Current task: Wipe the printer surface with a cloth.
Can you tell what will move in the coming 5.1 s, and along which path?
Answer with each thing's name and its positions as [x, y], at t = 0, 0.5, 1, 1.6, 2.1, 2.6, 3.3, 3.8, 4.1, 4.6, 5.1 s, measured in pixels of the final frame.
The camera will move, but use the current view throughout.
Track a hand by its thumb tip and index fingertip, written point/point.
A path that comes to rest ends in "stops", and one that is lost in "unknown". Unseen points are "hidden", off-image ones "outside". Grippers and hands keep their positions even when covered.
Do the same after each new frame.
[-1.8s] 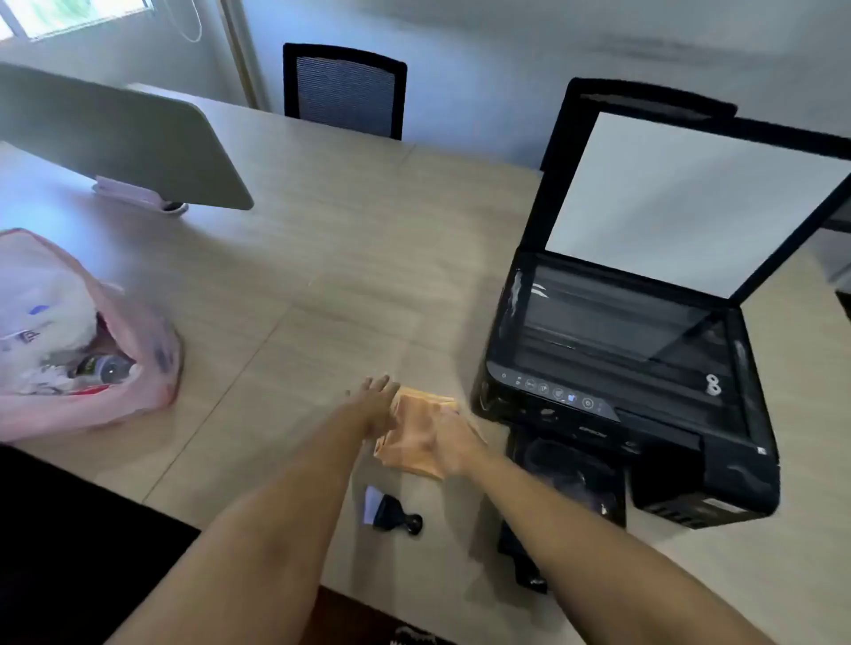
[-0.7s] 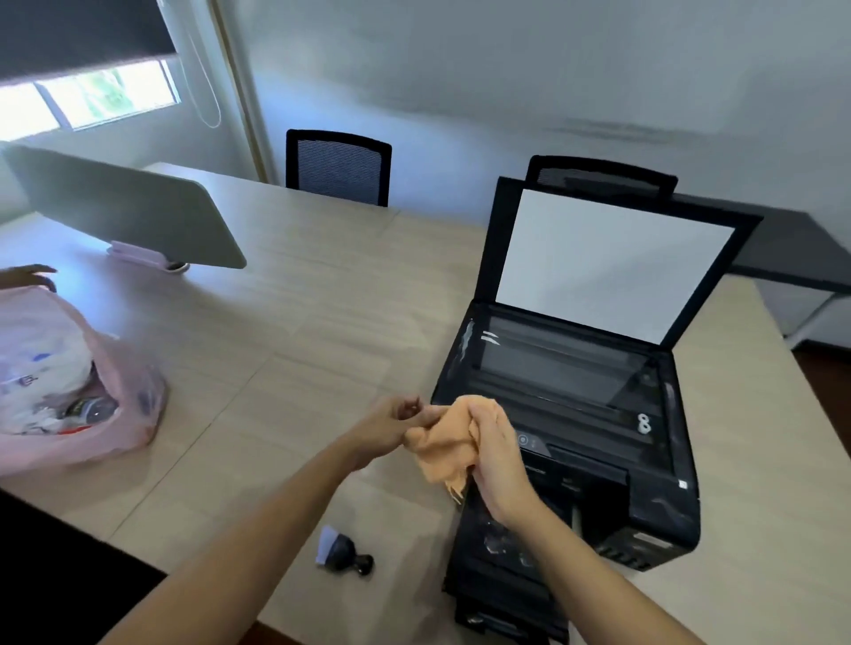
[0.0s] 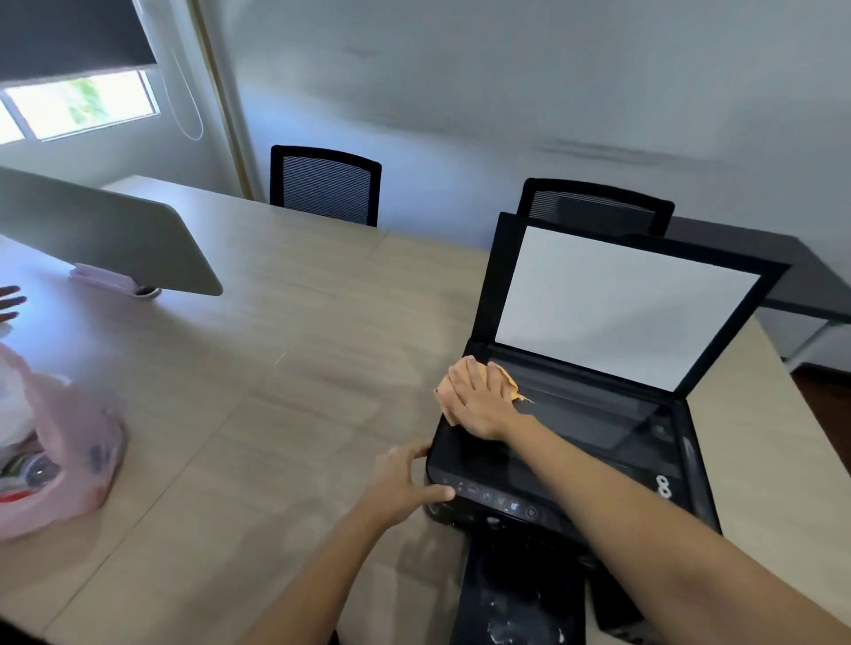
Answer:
orange cloth: [479, 390] [469, 410] [470, 406] [462, 434] [484, 448] [504, 458] [504, 467] [598, 511] [596, 514] [704, 582] [678, 565]
left hand: [454, 492]/[447, 443] [445, 486]/[435, 439] [449, 490]/[433, 442] [443, 499]/[434, 451] [435, 497]/[431, 447] [436, 494]/[433, 446] [433, 496]/[433, 447] [498, 498]/[433, 416] [513, 506]/[430, 416] [525, 518]/[444, 423] [527, 516]/[446, 423]
right hand: [446, 390]/[453, 369] [447, 412]/[452, 384] [445, 404]/[455, 382] [426, 442]/[445, 408] [447, 476]/[457, 433] [473, 488]/[471, 443] [487, 503]/[465, 478] [573, 543]/[559, 491] [570, 548]/[555, 493] [648, 557]/[656, 518] [695, 533]/[702, 503]

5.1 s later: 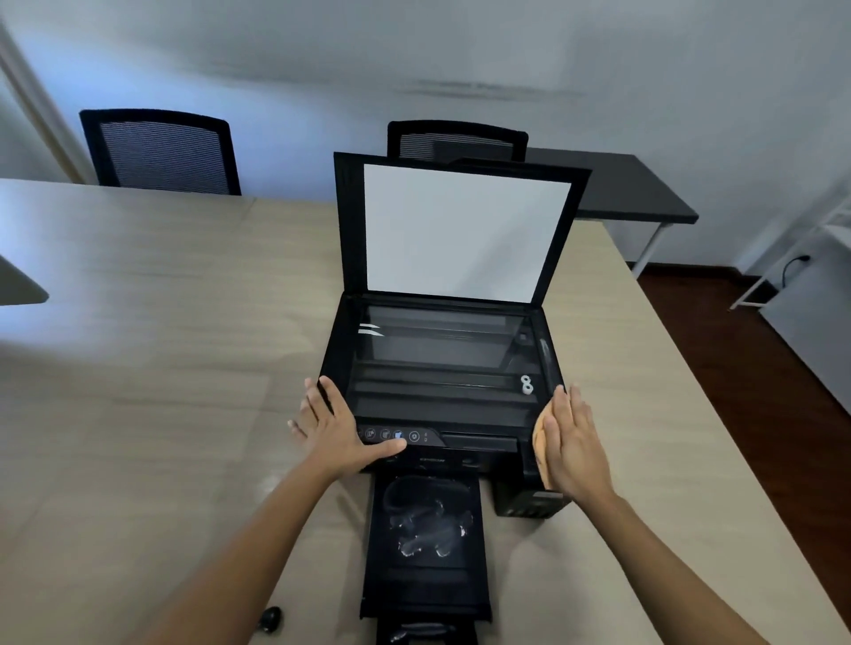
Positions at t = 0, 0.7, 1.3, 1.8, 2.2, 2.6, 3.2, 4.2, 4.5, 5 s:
orange cloth: [543, 444] [537, 351] [538, 333] [552, 403] [545, 394] [566, 422] [385, 442] [347, 499] [262, 531] [350, 477]
left hand: [409, 440]/[323, 377] [407, 441]/[321, 377] [413, 432]/[326, 371] [408, 435]/[322, 376] [408, 442]/[322, 379] [402, 416]/[335, 366] [383, 455]/[390, 420] [367, 489]/[351, 442] [248, 495]/[252, 499] [299, 428]/[325, 417]
right hand: [550, 414]/[557, 389] [545, 326]/[551, 347] [549, 308]/[549, 318] [554, 364]/[560, 387] [557, 368]/[557, 375] [587, 375]/[583, 390] [401, 353]/[393, 333] [370, 409]/[363, 421] [550, 387]/[551, 383] [559, 403]/[565, 404]

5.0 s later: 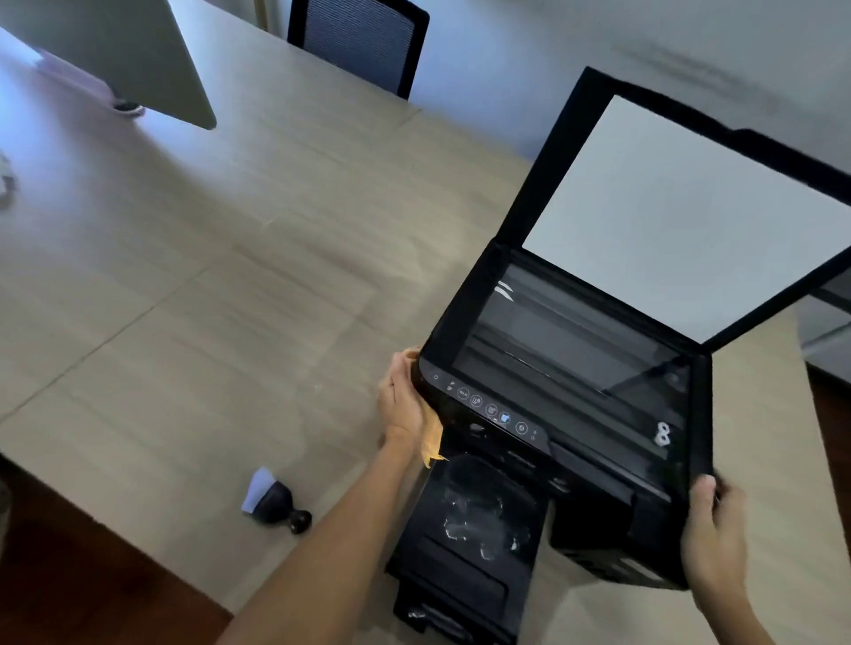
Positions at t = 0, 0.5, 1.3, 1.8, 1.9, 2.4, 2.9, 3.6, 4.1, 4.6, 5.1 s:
orange cloth: [429, 432] [430, 416] [583, 476] [454, 407] [501, 433] [624, 509] [587, 497] [606, 588] [618, 550] [601, 566] [476, 450]
left hand: [401, 358]/[428, 360] [402, 359]/[428, 350] [516, 437]/[487, 446] [408, 370]/[399, 361] [462, 389]/[427, 396] [594, 459]/[571, 474] [579, 445]/[514, 439] [596, 504]/[576, 512] [642, 513]/[600, 525] [609, 475]/[553, 490] [520, 407]/[457, 391]
right hand: [706, 478]/[699, 479] [712, 483]/[698, 481] [708, 481]/[696, 481] [705, 480]/[693, 479] [705, 480]/[693, 479] [707, 482]/[691, 481] [704, 481]/[693, 480] [718, 485]/[691, 491] [726, 490]/[695, 511] [722, 492]/[690, 491] [721, 492]/[689, 503]

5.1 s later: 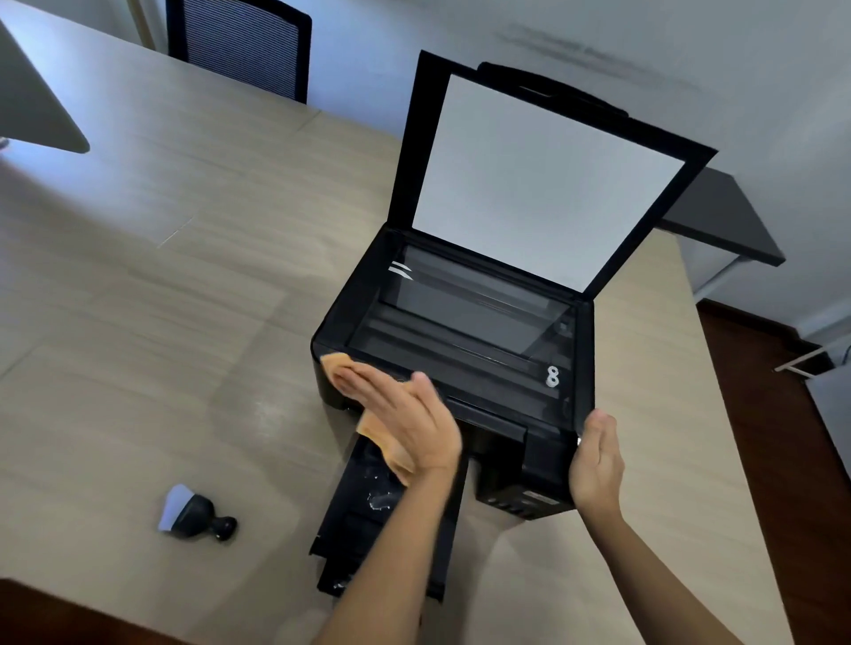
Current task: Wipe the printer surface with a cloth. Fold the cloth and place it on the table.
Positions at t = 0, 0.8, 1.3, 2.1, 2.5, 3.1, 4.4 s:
orange cloth: [376, 420] [330, 414] [259, 392] [164, 357] [93, 353] [180, 415] [184, 417]
left hand: [410, 372]/[354, 369] [308, 314]/[336, 317] [262, 359]/[264, 347] [64, 251]/[77, 247] outside [59, 420]/[71, 409] [138, 409]/[165, 382]
right hand: [599, 415]/[579, 432] [599, 410]/[581, 430] [523, 404]/[542, 379] [254, 353]/[270, 366] [230, 373]/[245, 383] [261, 462]/[253, 451] [214, 454]/[203, 428]

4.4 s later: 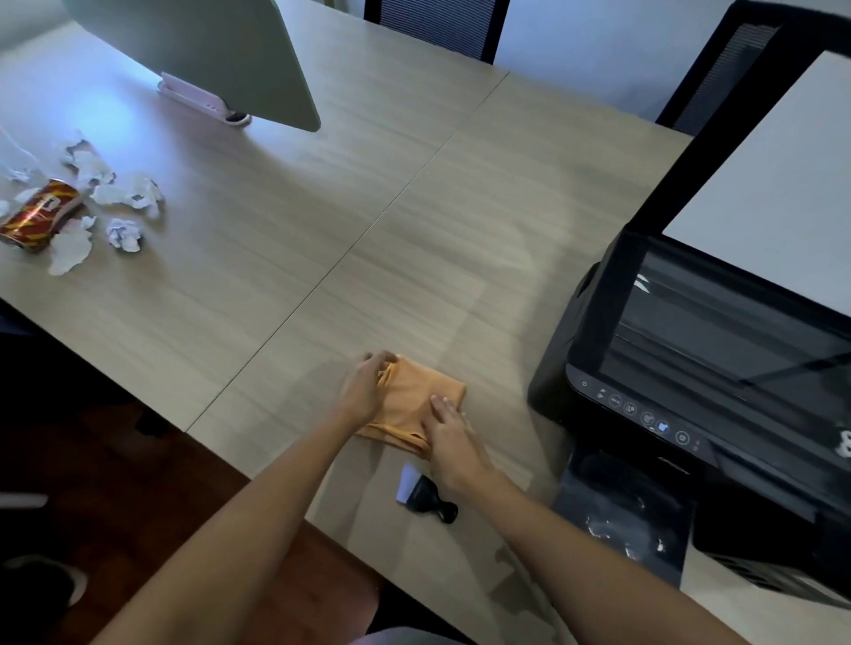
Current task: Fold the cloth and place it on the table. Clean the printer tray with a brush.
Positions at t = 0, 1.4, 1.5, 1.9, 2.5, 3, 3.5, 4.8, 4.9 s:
orange cloth: [412, 402] [450, 410] stops
small black brush with white bristles: [424, 495] [574, 530] [648, 557] outside [726, 595] [723, 575] [715, 529] [596, 479] [599, 510]
left hand: [375, 387]/[394, 365] [471, 442]/[477, 448] [516, 499]/[515, 518] [546, 542]/[554, 555] [552, 547]/[556, 563] [551, 552]/[553, 556] [549, 552]/[552, 566] stops
right hand: [437, 441]/[423, 413] [601, 542]/[616, 539] [672, 567]/[667, 556] [679, 638]/[683, 639] [734, 596]/[739, 599] [739, 581]/[750, 583] [723, 538]/[736, 539] [607, 497]/[594, 485] [616, 525]/[608, 517]

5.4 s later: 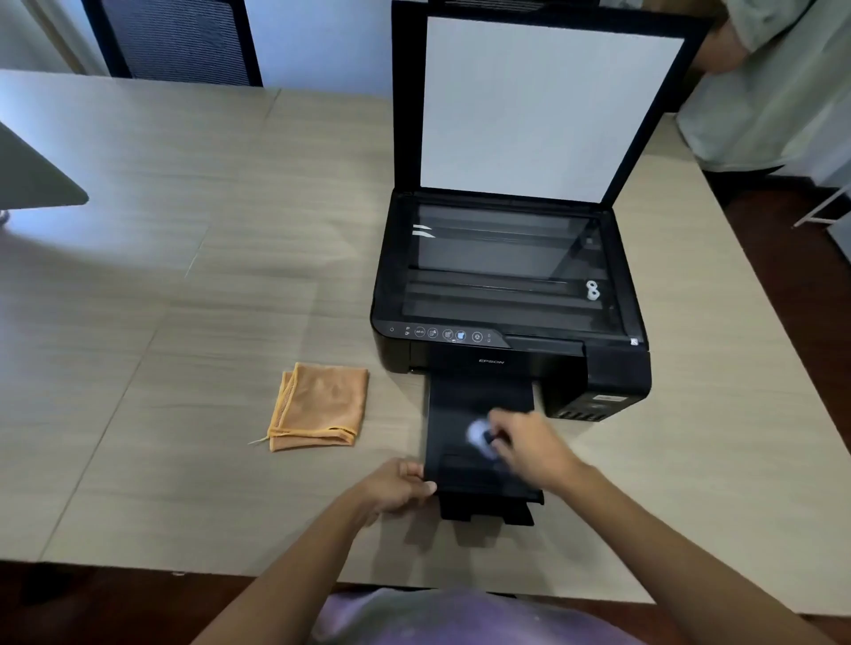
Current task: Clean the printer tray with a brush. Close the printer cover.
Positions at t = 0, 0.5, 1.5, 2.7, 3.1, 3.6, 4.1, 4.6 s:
small black brush with white bristles: [489, 438] [461, 453] [502, 494] [541, 446] [534, 423] [339, 472] [316, 478] [316, 478]
left hand: [434, 487]/[429, 491] [433, 496]/[435, 492] [432, 481]/[418, 484] [440, 483]/[421, 486] [434, 484]/[421, 489] [327, 470]/[323, 471] [313, 327]/[292, 312] [403, 1]/[363, 23]
right hand: [502, 439]/[498, 440] [467, 451]/[468, 451] [500, 493]/[509, 496] [542, 442]/[545, 440] [542, 419]/[549, 419] [363, 477]/[355, 477] [442, 307]/[457, 324] [681, 32]/[712, 13]

